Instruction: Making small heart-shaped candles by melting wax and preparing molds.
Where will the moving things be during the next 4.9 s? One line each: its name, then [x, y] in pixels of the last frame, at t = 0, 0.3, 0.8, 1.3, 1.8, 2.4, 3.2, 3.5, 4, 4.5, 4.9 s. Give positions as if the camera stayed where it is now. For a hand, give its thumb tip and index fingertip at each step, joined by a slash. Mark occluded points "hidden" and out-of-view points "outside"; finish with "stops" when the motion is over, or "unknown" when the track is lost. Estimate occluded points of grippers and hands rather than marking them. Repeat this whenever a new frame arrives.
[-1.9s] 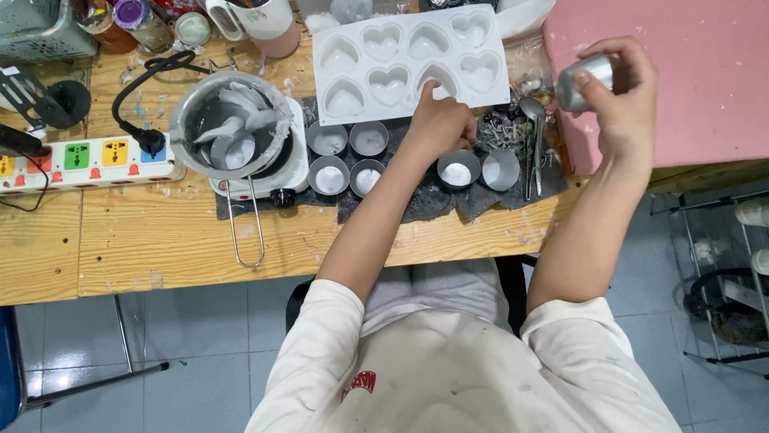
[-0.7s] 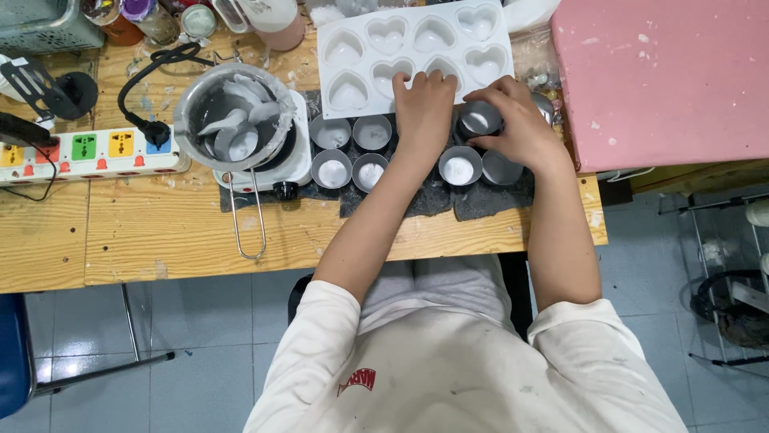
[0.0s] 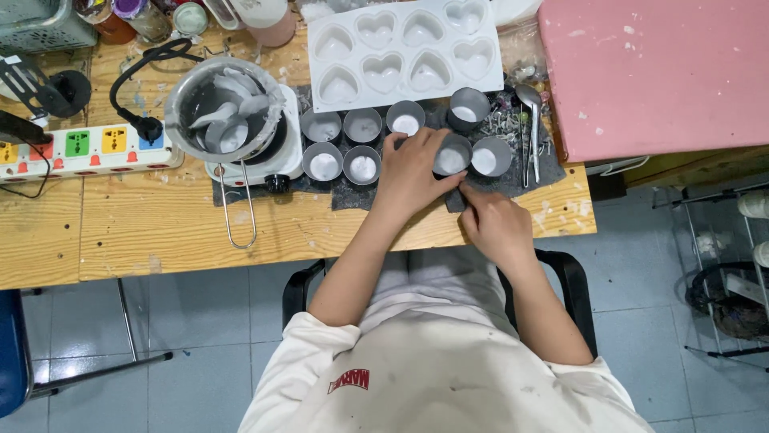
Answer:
small gray metal cup: [451, 155] [444, 138] [440, 148] [456, 156] [448, 153] stops
small gray metal cup: [490, 156] [490, 156] [490, 156] [490, 156] [506, 159] [503, 149] [652, 87] [491, 152] stops
metal spoon: [533, 123] [533, 123] [533, 123] [533, 123] [533, 123] [533, 123] [533, 123] [533, 123] [533, 123] [533, 123] [549, 115]
left hand: [462, 176]/[447, 130] [464, 149]/[434, 122] [445, 174]/[434, 119] [458, 193]/[457, 132] [447, 173]/[459, 134] [478, 203]/[474, 167] [474, 204]/[469, 172] [477, 206]/[461, 171] [491, 187]/[484, 164] [482, 120]/[461, 70] [501, 146]/[490, 103]
right hand: [466, 210]/[463, 184] [463, 213]/[459, 178] [453, 207]/[453, 168] [486, 190]/[519, 149] [484, 177]/[517, 139] [492, 173]/[499, 133] [640, 120]/[660, 67] [485, 176]/[487, 129] [532, 157]/[537, 133] [544, 141]/[550, 141] [530, 153]/[548, 138]

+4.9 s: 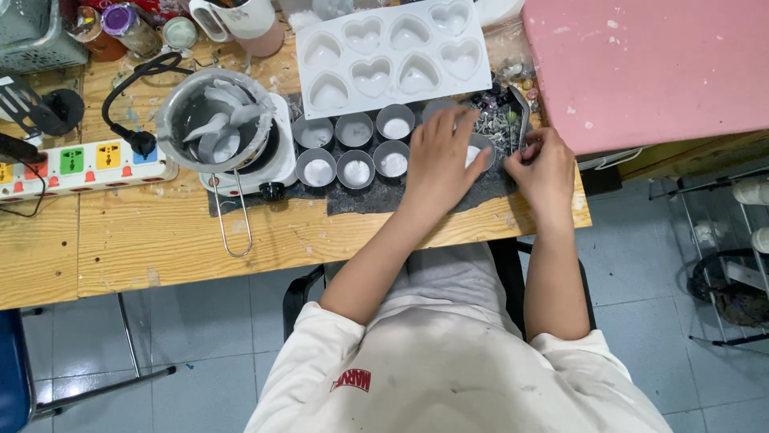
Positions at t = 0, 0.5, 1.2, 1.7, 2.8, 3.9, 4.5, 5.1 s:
small gray metal cup: [440, 113] [423, 136] stops
metal spoon: [524, 120] [509, 125] [437, 160] [414, 170] [522, 169] [23, 201] [26, 185] outside
steel melting pot with wire handle: [215, 120] [215, 120] [215, 120] [215, 120] [215, 120] [215, 120] [228, 140] [230, 140]
wax-coated small metal cup: [219, 144] [219, 144] [219, 144] [219, 144] [219, 144] [219, 144] [240, 158] [226, 167]
left hand: [483, 151]/[469, 109] [433, 200]/[431, 169] [364, 211]/[359, 189] [371, 213]/[369, 194] [494, 141]/[484, 97] [218, 221]/[205, 215] [237, 226]/[268, 231] [232, 227]/[266, 231]
right hand: [515, 155]/[532, 140] [549, 140]/[558, 136] [524, 161]/[523, 152] [534, 172]/[526, 159] [604, 201]/[604, 183] [233, 149]/[224, 144] [226, 143]/[212, 137] [221, 127]/[219, 128]

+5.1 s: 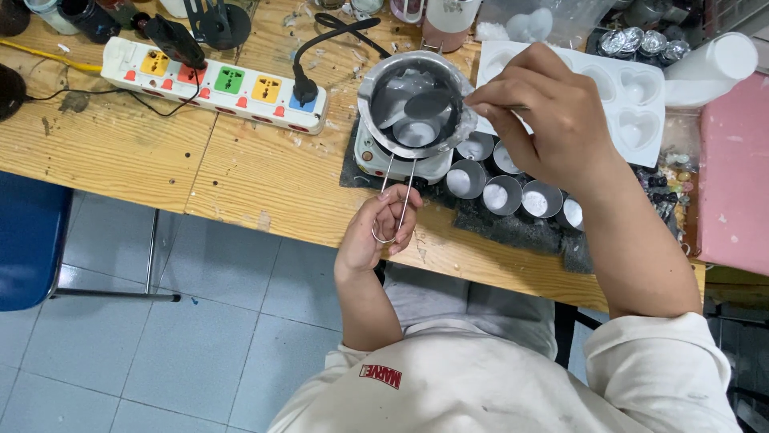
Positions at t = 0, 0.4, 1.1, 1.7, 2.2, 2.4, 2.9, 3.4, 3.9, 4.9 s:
metal spoon: [457, 103] [431, 99] [444, 115] [468, 92] [436, 118] [458, 108] [467, 101] [456, 130] [442, 126] [454, 118]
right hand: [479, 97]/[484, 98] [448, 110]/[446, 100] [453, 113]/[459, 111] [504, 65]/[496, 79] [447, 126]/[448, 119] [466, 98]/[465, 100] [490, 84]/[485, 93] [484, 116]/[477, 116] [458, 145]/[449, 129] [475, 111]/[471, 114]

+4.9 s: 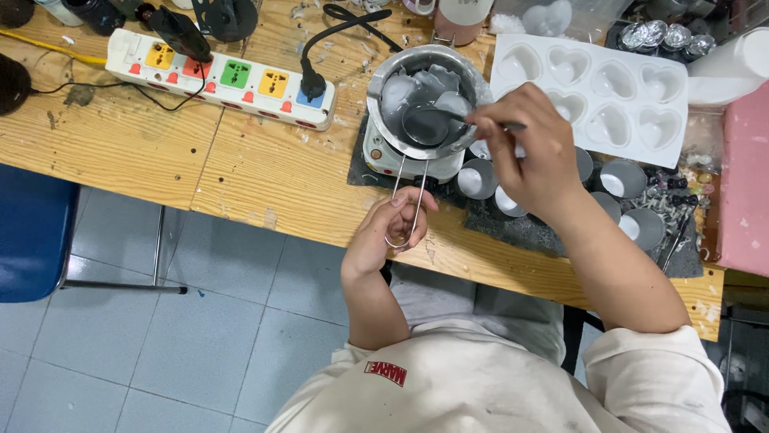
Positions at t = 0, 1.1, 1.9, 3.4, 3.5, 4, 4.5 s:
metal spoon: [463, 118] [527, 114] outside [682, 189] [688, 202] [715, 212] [715, 212]
steel melting pot with wire handle: [428, 102] [436, 97] [444, 82] stops
wax-coated small metal cup: [425, 125] [431, 104] stops
small clear zip bag: [703, 137] [703, 137] [703, 137] [703, 137] [703, 137] [703, 137] [727, 99]
left hand: [400, 194]/[431, 208] [393, 191]/[434, 192] [406, 230]/[421, 209] [580, 250]/[587, 238] [581, 251]/[585, 243] [603, 235]/[597, 230] [682, 144]/[673, 131]
right hand: [485, 111]/[480, 115] [537, 162]/[529, 148] outside [619, 235]/[626, 204] [616, 235]/[632, 205] [712, 166]/[729, 141] [705, 130]/[715, 128]

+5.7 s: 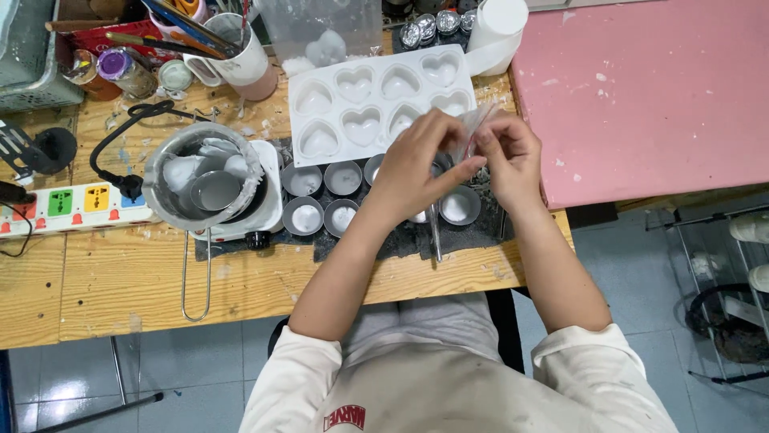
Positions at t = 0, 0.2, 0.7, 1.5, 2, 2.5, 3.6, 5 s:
small clear zip bag: [473, 130] [466, 138] [472, 136] [422, 142] [427, 147] [424, 147] [414, 138] [424, 145]
small black decorative piece: hidden hidden hidden [490, 133] [490, 133] [490, 133] [470, 149] hidden
left hand: [480, 165]/[465, 122] [468, 156]/[460, 153] [462, 139]/[441, 141] [437, 171]/[426, 109] [441, 176]/[432, 115] [442, 173]/[438, 115] [446, 158]/[419, 96] [447, 169]/[428, 107]
right hand: [482, 131]/[482, 135] [477, 139]/[475, 144] [497, 127]/[495, 134] [488, 130]/[469, 105] [463, 132]/[459, 107] [488, 105]/[496, 95] [464, 161]/[469, 146] [475, 123]/[480, 113]

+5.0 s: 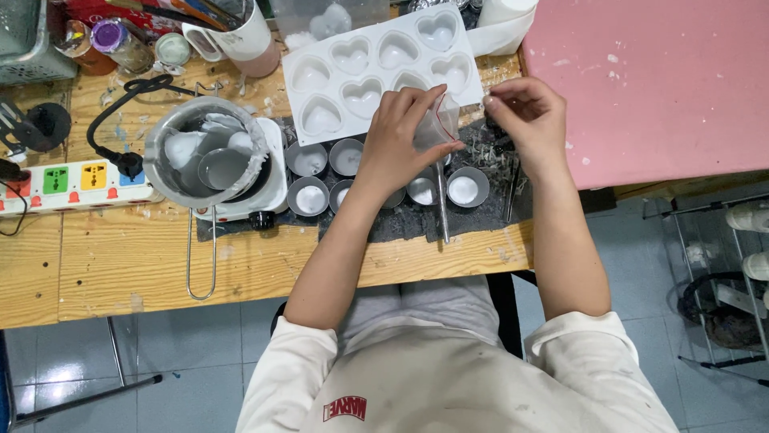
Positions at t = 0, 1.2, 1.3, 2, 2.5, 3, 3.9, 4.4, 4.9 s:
small black decorative piece: [493, 121] [495, 113] [486, 112] [448, 124] stops
right hand: [489, 103]/[495, 92] [493, 119]/[497, 105] [490, 112]/[492, 100] [499, 136]/[498, 119] [496, 101]/[504, 97] [494, 100]/[495, 96] [484, 139]/[492, 132] [490, 115]/[496, 110] [486, 104]/[486, 95]

